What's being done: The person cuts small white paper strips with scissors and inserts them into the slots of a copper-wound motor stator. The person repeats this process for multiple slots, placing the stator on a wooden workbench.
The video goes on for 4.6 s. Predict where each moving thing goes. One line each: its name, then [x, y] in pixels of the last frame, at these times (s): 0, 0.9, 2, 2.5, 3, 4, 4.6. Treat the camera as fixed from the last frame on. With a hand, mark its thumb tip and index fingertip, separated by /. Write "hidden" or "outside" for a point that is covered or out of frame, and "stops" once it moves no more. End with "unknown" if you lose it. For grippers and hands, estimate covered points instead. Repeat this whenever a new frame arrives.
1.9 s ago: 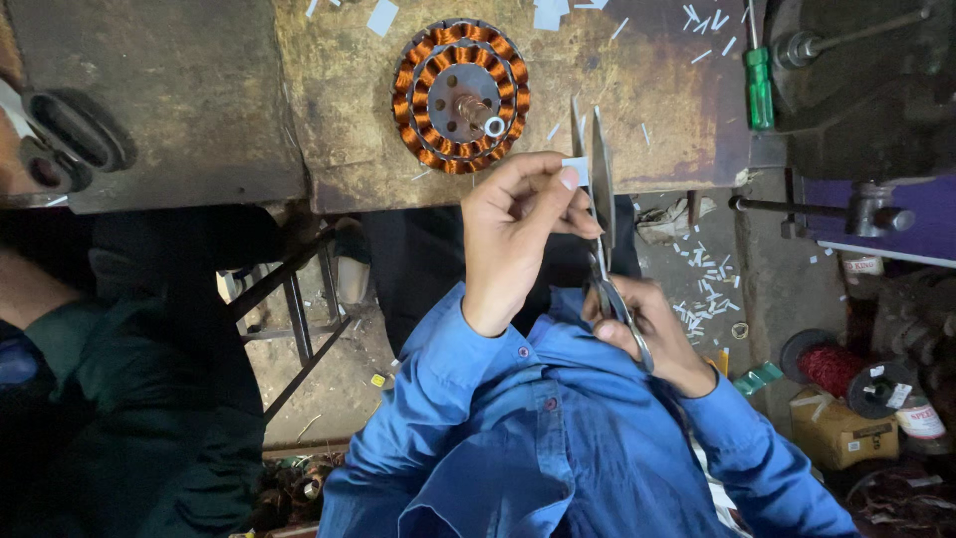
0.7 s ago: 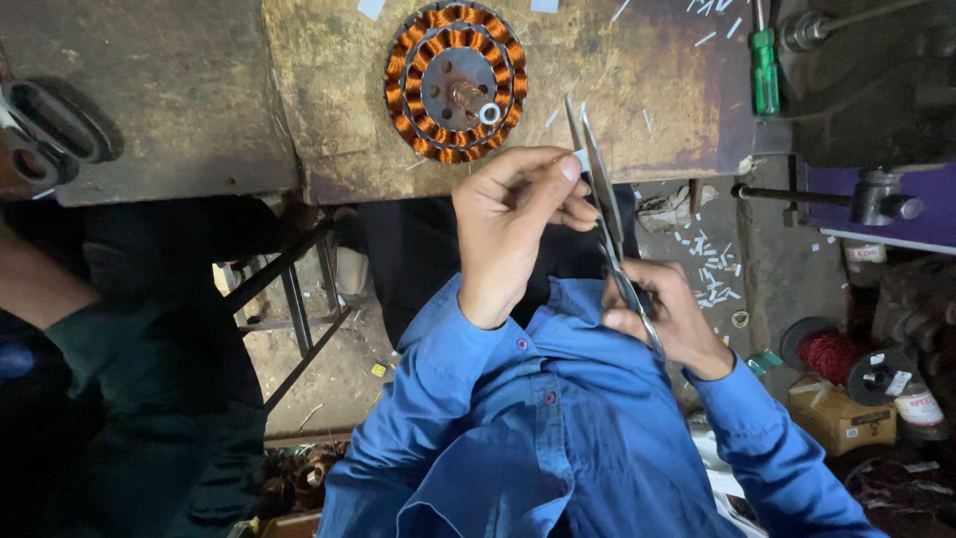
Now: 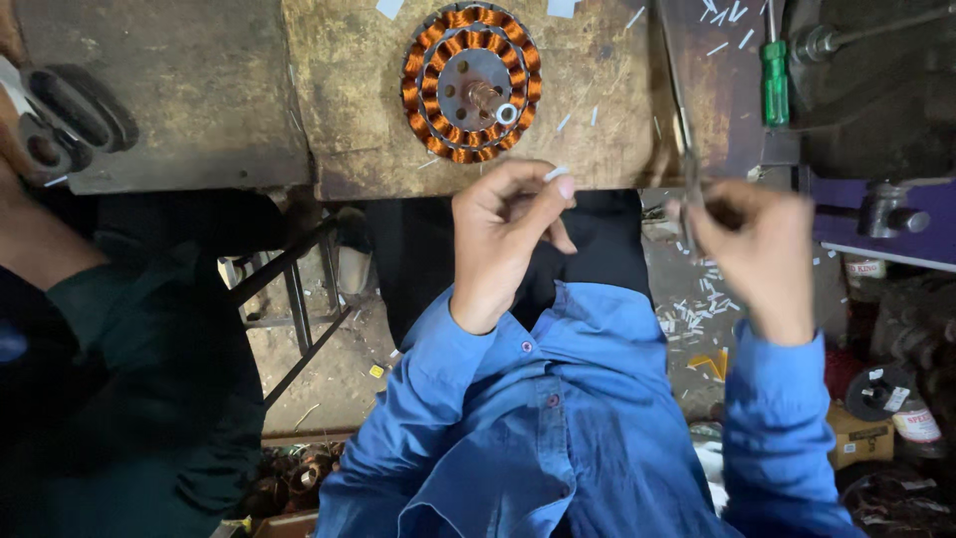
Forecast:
copper-wound motor stator: [471, 84] [471, 84] [471, 84] [515, 104] [529, 144] [536, 155] [516, 191]
large steel scissors: [686, 142] [689, 63] stops
small white paper strip: [556, 173] [585, 196] [573, 209] [619, 122] [559, 164] [552, 165] hidden
left hand: [565, 186]/[564, 179] [575, 205]/[574, 193] [580, 216]/[564, 204] [508, 87]/[486, 42] [534, 178]/[520, 121] [548, 180]/[530, 122] [553, 224]/[508, 165]
right hand: [672, 209]/[683, 209] [590, 205]/[597, 192] [584, 217]/[589, 202] [631, 120]/[638, 104] [562, 172]/[570, 165] [548, 178]/[577, 124] [525, 205]/[535, 159]

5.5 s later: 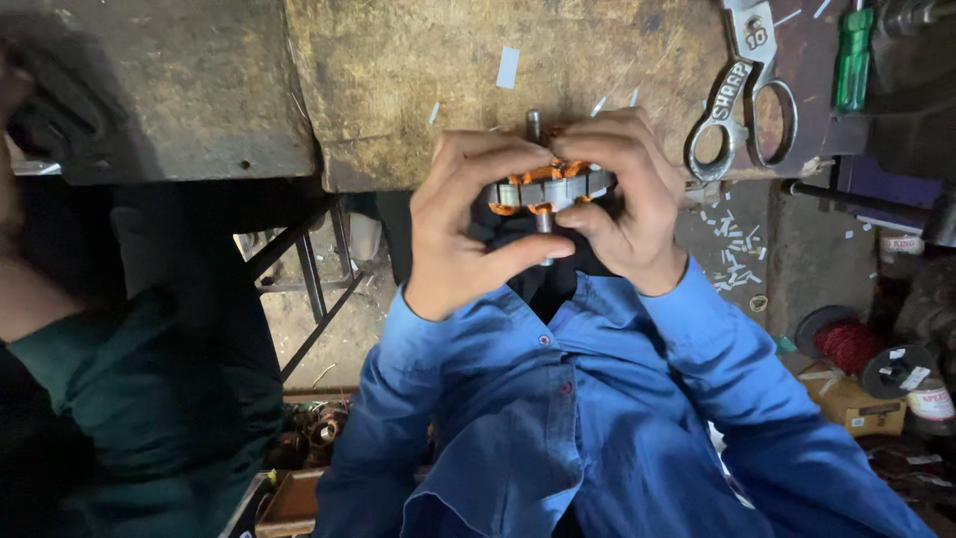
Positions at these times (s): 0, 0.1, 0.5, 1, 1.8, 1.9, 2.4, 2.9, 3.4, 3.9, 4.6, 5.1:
copper-wound motor stator: [547, 185] [540, 194] [538, 195] [572, 141] [488, 62] stops
large steel scissors: [754, 40] [754, 40] [754, 40] [754, 40] [754, 40] [754, 40] [754, 40] [744, 50] [702, 226] [668, 235] [662, 237] [655, 236]
small white paper strip: hidden hidden hidden hidden hidden outside outside [622, 194] [652, 164] [655, 171] [618, 165] [627, 167]
left hand: [570, 246]/[530, 158] [574, 249]/[535, 162] [581, 245]/[534, 173] [564, 166]/[565, 157] [450, 69]/[394, 8] [455, 116]/[388, 67] [570, 203]/[563, 182] [602, 202]/[613, 193] [632, 170]/[645, 152] [635, 180]/[648, 159] [608, 178]/[604, 176] [615, 173]/[621, 157]
right hand: [553, 219]/[569, 141] [547, 230]/[565, 153] [546, 226]/[561, 160] [595, 146]/[627, 141] outside outside outside [706, 143]/[748, 101] [698, 272]/[686, 296] [629, 296]/[662, 304] [646, 310]/[652, 299] [642, 313]/[648, 299]

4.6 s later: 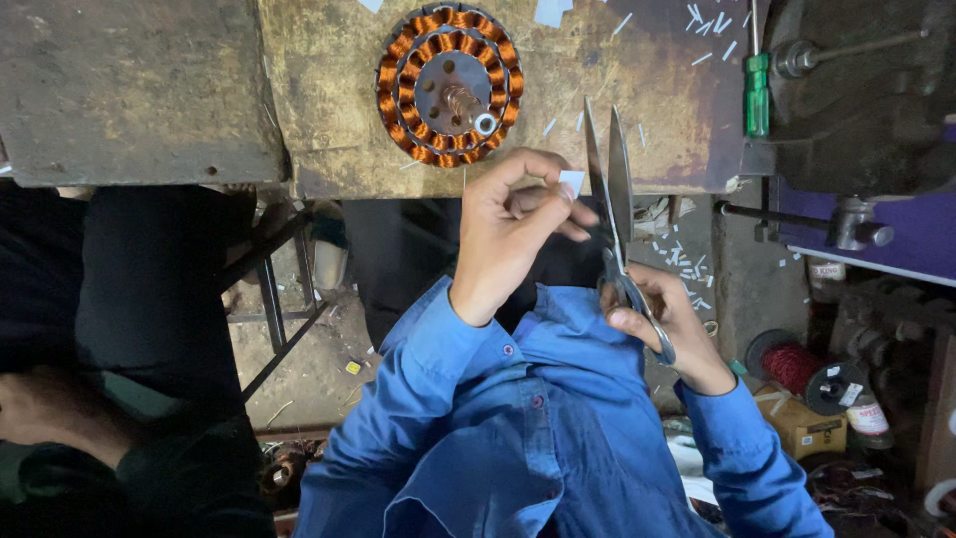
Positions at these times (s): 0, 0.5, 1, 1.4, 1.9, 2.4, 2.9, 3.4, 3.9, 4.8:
large steel scissors: [615, 251] [610, 252] [608, 250] [614, 250] [609, 246] [603, 251] [601, 248] [646, 184] [667, 48] [667, 48]
small white paper strip: [571, 182] [579, 184] [582, 184] [578, 182] [582, 183] [591, 181] [589, 176] [564, 190] [578, 211] [556, 218]
left hand: [563, 195]/[559, 193] [569, 189]/[573, 176] [575, 193]/[579, 176] [572, 191]/[578, 175] [576, 189]/[574, 181] [584, 188]/[590, 187] [582, 185]/[586, 184] [556, 197]/[559, 187] [567, 210]/[571, 198] [557, 230]/[542, 211]
right hand: [606, 320]/[611, 312] [603, 324]/[608, 313] [589, 322]/[597, 308] [605, 317]/[613, 315] [590, 317]/[596, 306] [578, 318]/[590, 310] [580, 315]/[595, 312] [623, 238]/[633, 239] [586, 222]/[589, 204] [570, 219]/[567, 203]

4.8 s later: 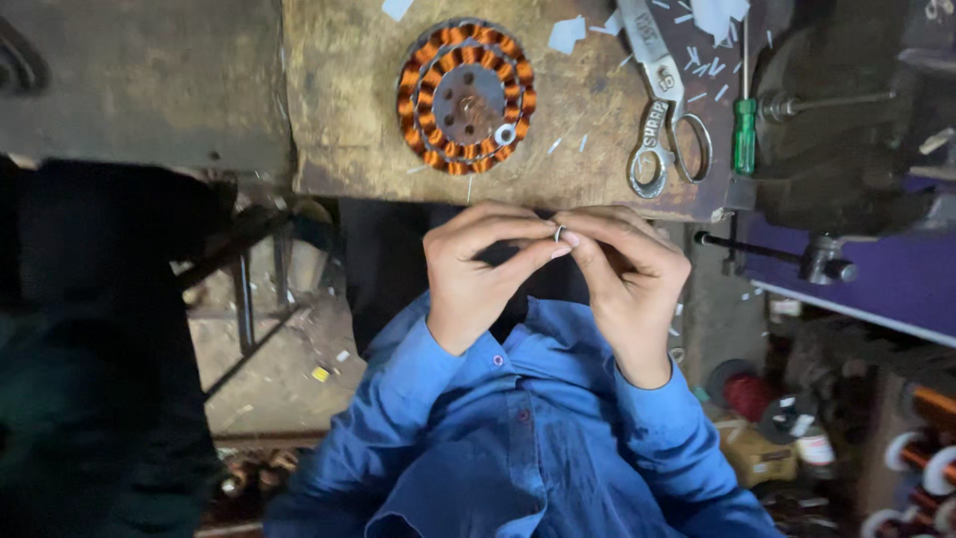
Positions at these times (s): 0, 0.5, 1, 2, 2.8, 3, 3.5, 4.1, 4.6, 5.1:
copper-wound motor stator: [466, 97] [466, 97] [524, 139] [521, 160] [527, 197] [549, 172] [560, 150] [494, 95] [510, 93] [510, 93]
small white paper strip: [557, 232] [556, 220] [623, 154] [548, 166] hidden hidden hidden hidden hidden hidden
small white paper strip: [614, 22] [614, 22] [614, 22] [614, 22] [614, 22] [614, 22] [614, 22] [618, 9] [552, 191] [545, 199]
left hand: [558, 243]/[545, 224] [555, 240]/[542, 231] [509, 160]/[494, 115] [538, 188]/[523, 134] [559, 232]/[529, 173] [544, 208]/[525, 163] [556, 174]/[572, 164] [461, 66]/[460, 20] [501, 218]/[507, 219] [546, 210]/[551, 202]
right hand: [570, 234]/[569, 218] [566, 226]/[566, 212] [631, 161]/[644, 153] [553, 182]/[560, 169] [538, 211]/[561, 166] [573, 185]/[588, 148] [592, 163]/[599, 155] [613, 62]/[630, 12] [551, 218]/[564, 184] [645, 170]/[686, 135]

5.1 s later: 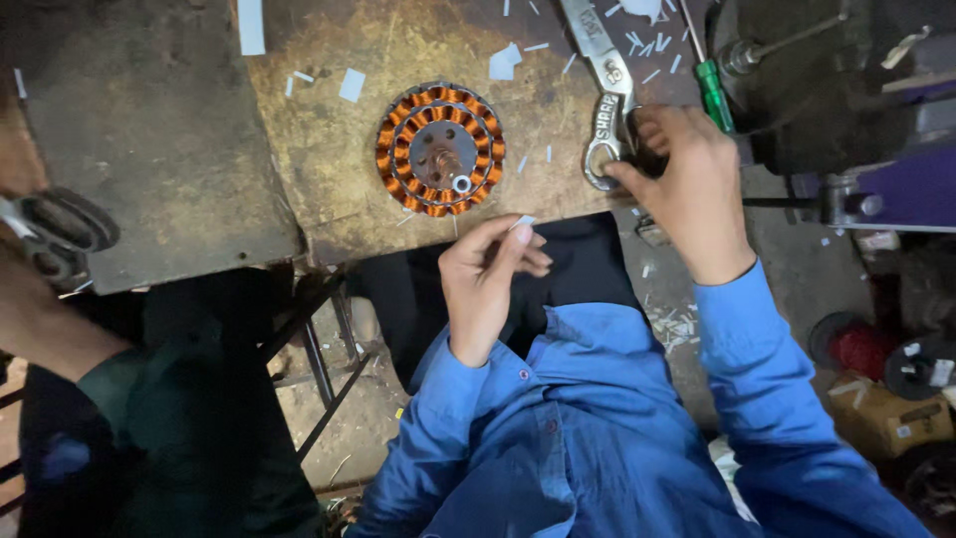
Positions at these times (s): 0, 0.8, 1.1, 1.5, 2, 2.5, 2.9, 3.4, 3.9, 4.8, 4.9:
copper-wound motor stator: [439, 149] [439, 149] [439, 149] [439, 149] [439, 149] [439, 149] [439, 149] [439, 149] [483, 184] [487, 207] [494, 217]
large steel scissors: [612, 76] [644, 248] [606, 255] [635, 191] [608, 115] stops
small white paper strip: [523, 223] [560, 202] [548, 203] [529, 207] [545, 230] [563, 215] [546, 240] [592, 205] [523, 187] [506, 207] hidden
left hand: [523, 234]/[528, 224] [549, 214]/[557, 202] [533, 219]/[537, 206] [521, 218]/[526, 210] [540, 230]/[543, 217] [558, 239]/[558, 219] [550, 253]/[534, 240] [396, 151]/[345, 137] [488, 205]/[465, 169] [513, 230]/[474, 202] [523, 246]/[471, 203]
right hand: [612, 168]/[641, 123] [626, 295]/[651, 289] [594, 309]/[638, 283] [643, 255]/[656, 239] [553, 238]/[554, 224] [571, 216]/[576, 210] [563, 240]/[563, 225] [595, 199]/[592, 195] [538, 193]/[542, 186] [509, 205]/[535, 169] [512, 230]/[534, 182]

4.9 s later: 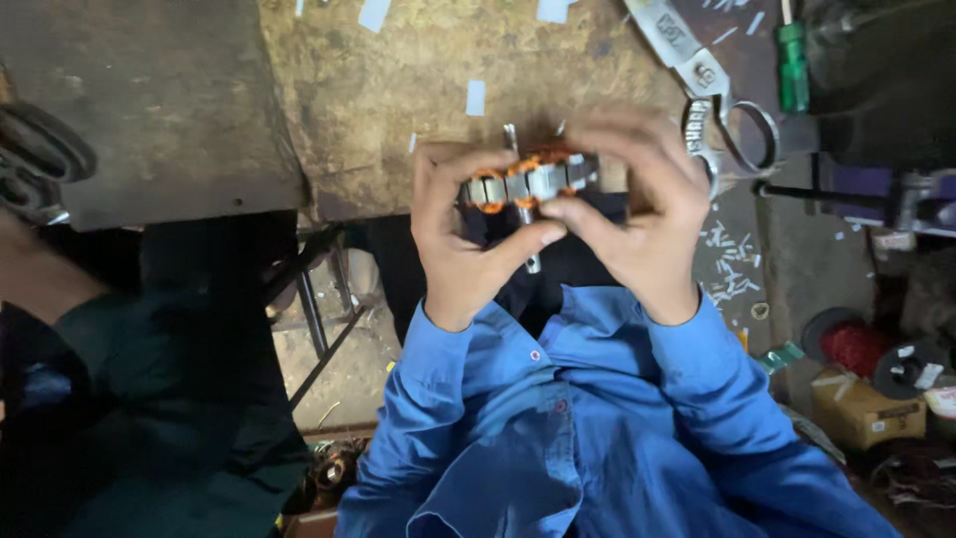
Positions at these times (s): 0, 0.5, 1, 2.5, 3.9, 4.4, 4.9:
copper-wound motor stator: [529, 181] [536, 157] [525, 120] [477, 84] stops
large steel scissors: [704, 76] [704, 76] [704, 76] [683, 162] [720, 87] stops
small white paper strip: hidden hidden hidden [576, 173] [581, 165] [603, 189] [601, 190]
left hand: [556, 217]/[502, 159] [541, 182]/[534, 176] [496, 144]/[495, 120] [567, 184]/[561, 184] [580, 182]/[587, 169] [591, 197]/[593, 180] [595, 211]/[587, 187]
right hand: [548, 198]/[585, 143] [568, 172]/[597, 163] [582, 141]/[603, 93] [683, 240]/[686, 228] [717, 163]/[755, 144] [607, 204]/[612, 185] [607, 190]/[610, 180]

